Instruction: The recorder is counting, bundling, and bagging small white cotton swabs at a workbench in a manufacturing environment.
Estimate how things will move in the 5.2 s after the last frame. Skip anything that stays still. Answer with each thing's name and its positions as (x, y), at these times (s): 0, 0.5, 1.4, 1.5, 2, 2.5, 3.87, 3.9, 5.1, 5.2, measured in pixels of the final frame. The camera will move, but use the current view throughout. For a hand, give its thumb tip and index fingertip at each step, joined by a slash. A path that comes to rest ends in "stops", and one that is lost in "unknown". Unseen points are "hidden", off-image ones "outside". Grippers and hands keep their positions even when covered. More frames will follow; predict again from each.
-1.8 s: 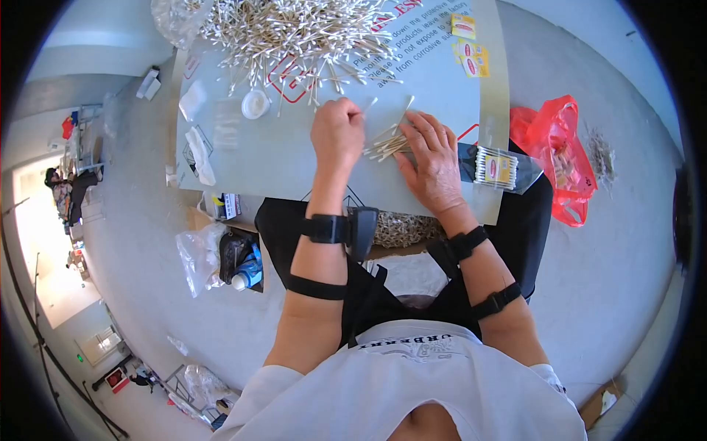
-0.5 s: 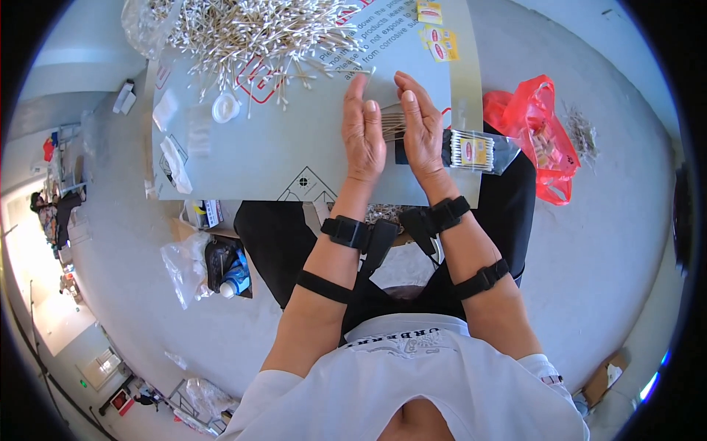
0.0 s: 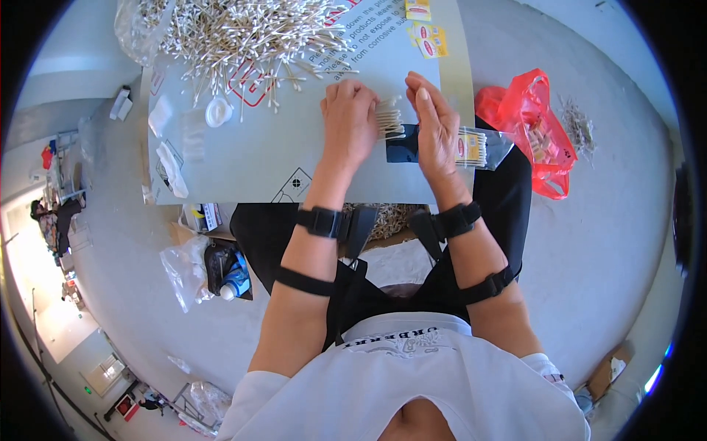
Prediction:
clear swab bag with yellow label: (477, 148) (477, 148) (477, 148) (477, 148) (477, 148) (461, 145) stops
bunch of cotton swabs: (386, 119) (379, 123) (394, 134) (396, 135) (402, 135) (402, 131) (434, 141) stops
left hand: (374, 108)/(372, 95) (404, 169)/(383, 115) (347, 112)/(349, 88) (339, 113)/(336, 90) (413, 157)/(397, 108) (409, 156)/(397, 109) (438, 167)/(432, 124) (438, 167)/(432, 125) (428, 129)/(423, 103) (428, 127)/(422, 101)
right hand: (421, 89)/(410, 80) (434, 114)/(422, 98) (433, 104)/(419, 89) (441, 103)/(428, 86) (413, 159)/(413, 114) (457, 142)/(471, 106) (448, 159)/(466, 124) (447, 159)/(466, 124) (494, 135)/(508, 120) (485, 126)/(475, 118)

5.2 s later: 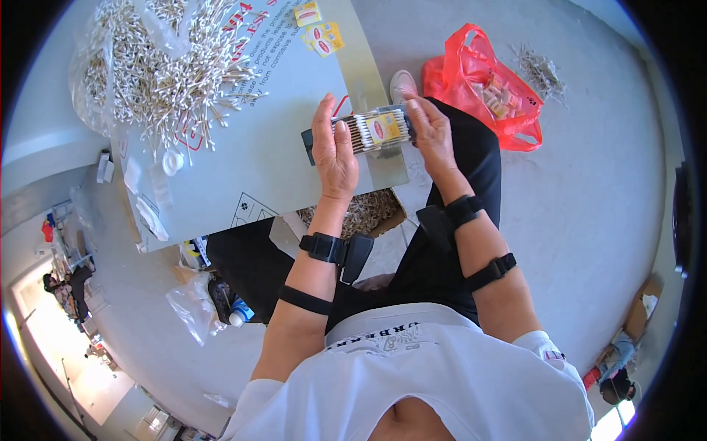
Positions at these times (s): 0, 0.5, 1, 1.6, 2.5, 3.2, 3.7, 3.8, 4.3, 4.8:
clear swab bag with yellow label: (388, 126) (381, 128) (384, 128) (383, 129) (385, 129) (388, 127) (399, 126) (401, 125) (391, 127) (404, 124)
left hand: (340, 121)/(333, 98) (349, 116)/(340, 95) (364, 160)/(363, 156) (358, 159)/(355, 153) (351, 121)/(339, 96) (373, 120)/(361, 92) (407, 147)/(385, 102) (405, 149)/(385, 103) (356, 123)/(334, 94) (306, 129)/(288, 113)
right hand: (410, 100)/(402, 95) (397, 104)/(396, 108) (397, 103)/(396, 106) (396, 103)/(395, 106) (405, 100)/(399, 109) (401, 102)/(406, 122) (423, 103)/(409, 109) (416, 105)/(404, 112) (411, 105)/(399, 122) (447, 102)/(446, 96)

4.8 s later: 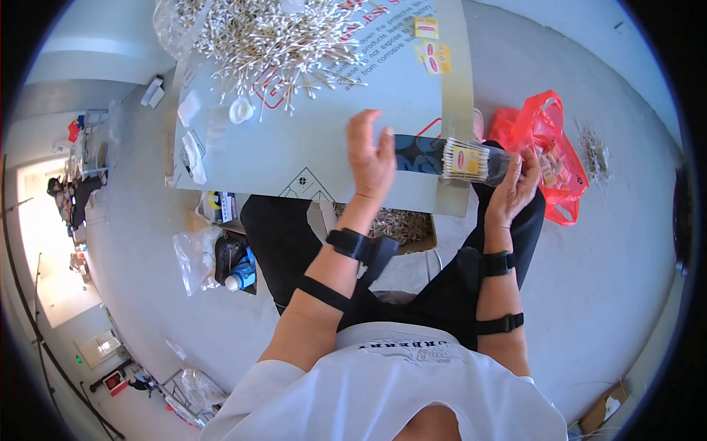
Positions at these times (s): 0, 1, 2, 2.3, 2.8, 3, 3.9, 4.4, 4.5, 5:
bunch of cotton swabs: hidden (368, 100) (368, 139) (368, 137) (365, 137) (368, 142) (374, 143) (372, 140) (372, 142) (379, 148)
left hand: (389, 132)/(380, 110) (314, 107)/(304, 84) (341, 137)/(345, 117) (348, 127)/(343, 114) (336, 112)/(329, 114) (348, 119)/(345, 121) (346, 136)/(347, 128) (347, 136)/(355, 132) (346, 136)/(356, 132) (361, 138)/(368, 134)
right hand: (519, 157)/(518, 152) (389, 111)/(393, 109) (389, 142)/(388, 114) (381, 143)/(381, 121) (383, 143)/(380, 132) (386, 145)/(382, 136) (389, 144)/(391, 130) (395, 147)/(396, 143) (397, 147)/(396, 142) (401, 155)/(400, 149)

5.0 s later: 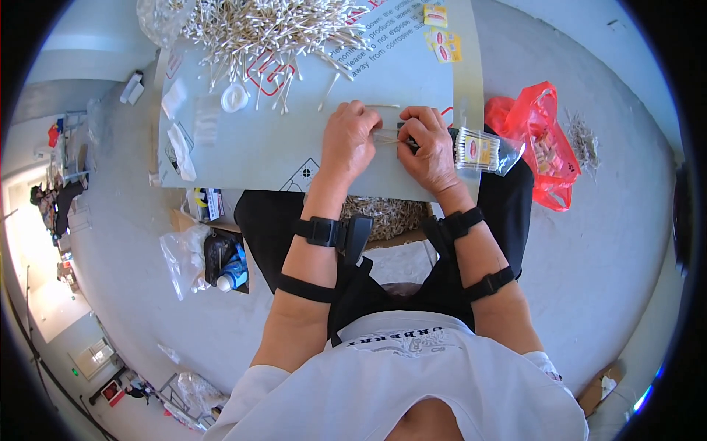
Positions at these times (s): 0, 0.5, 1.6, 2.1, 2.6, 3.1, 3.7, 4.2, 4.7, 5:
small bunch of cotton swabs: hidden hidden (371, 70) (365, 76) (358, 81) (370, 93) (382, 124) hidden hidden hidden
left hand: (365, 126)/(373, 122) (383, 139)/(384, 128) (363, 78)/(363, 68) (339, 93)/(335, 74) (315, 76)/(323, 67) (321, 71)/(325, 66) (299, 95)/(287, 94) (330, 113)/(325, 111) (359, 94)/(372, 79) (380, 126)/(385, 109)
right hand: (408, 144)/(408, 138) (393, 148)/(394, 121) (379, 96)/(379, 71) (382, 93)/(383, 63) (375, 89)/(371, 77) (387, 92)/(387, 89) (405, 126)/(407, 117) (405, 132)/(409, 123) (405, 134)/(408, 126) (424, 115)/(423, 103)

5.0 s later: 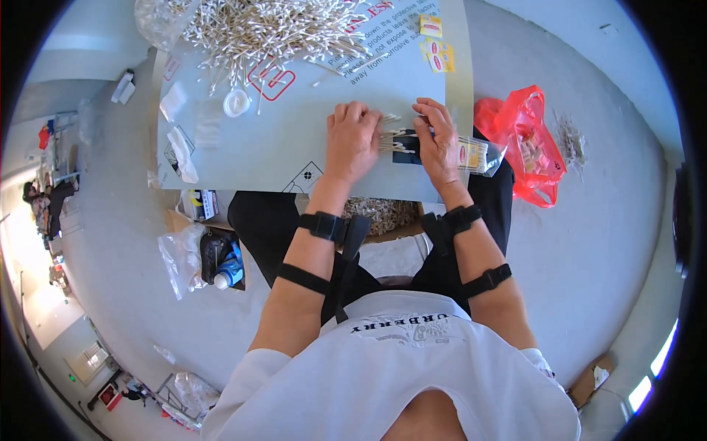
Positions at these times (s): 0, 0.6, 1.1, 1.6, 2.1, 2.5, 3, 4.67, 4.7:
bunch of cotton swabs: (393, 139) (401, 139) (397, 133) (395, 134) (399, 131) (391, 132) (404, 144) (448, 150) (447, 148)
left hand: (375, 130)/(380, 115) (407, 162)/(393, 114) (378, 123)/(360, 96) (389, 152)/(378, 109) (405, 156)/(385, 108) (366, 115)/(347, 89) (408, 153)/(395, 112) (443, 140)/(439, 113) (444, 140)/(439, 113)
right hand: (417, 120)/(416, 109) (430, 125)/(424, 108) (418, 122)/(414, 102) (415, 105)/(406, 91) (430, 116)/(418, 100) (418, 104)/(411, 90) (416, 158)/(418, 128) (474, 137)/(465, 132) (474, 137)/(464, 133)

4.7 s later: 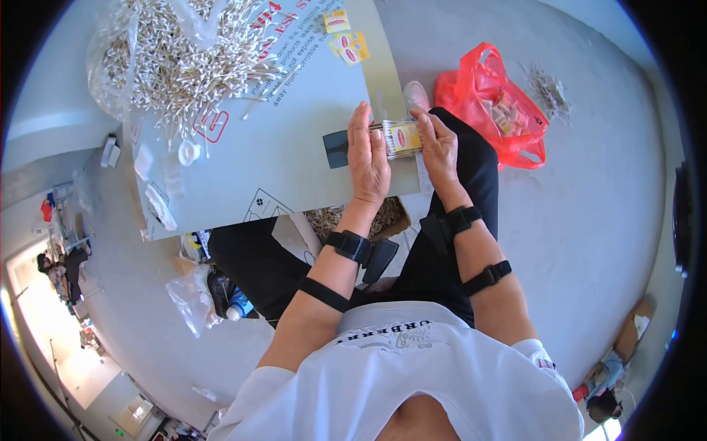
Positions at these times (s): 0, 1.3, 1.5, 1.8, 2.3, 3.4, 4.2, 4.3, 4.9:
clear swab bag with yellow label: (403, 136) (410, 136) (408, 136) (419, 135) stops
bunch of cotton swabs: hidden hidden hidden hidden (295, 122) (306, 131) stops
left hand: (377, 130)/(367, 104) (392, 135)/(371, 104) (403, 132)/(380, 100) (358, 122)/(337, 100) (295, 129)/(288, 126) (311, 137)/(297, 123) stops
right hand: (420, 116)/(412, 115) (442, 110)/(428, 124) (435, 111)/(424, 130) (454, 114)/(447, 118) (321, 91)/(315, 78) (292, 88)/(303, 83) (293, 91)/(300, 76) (282, 82)/(287, 61) (295, 78)/(304, 82)

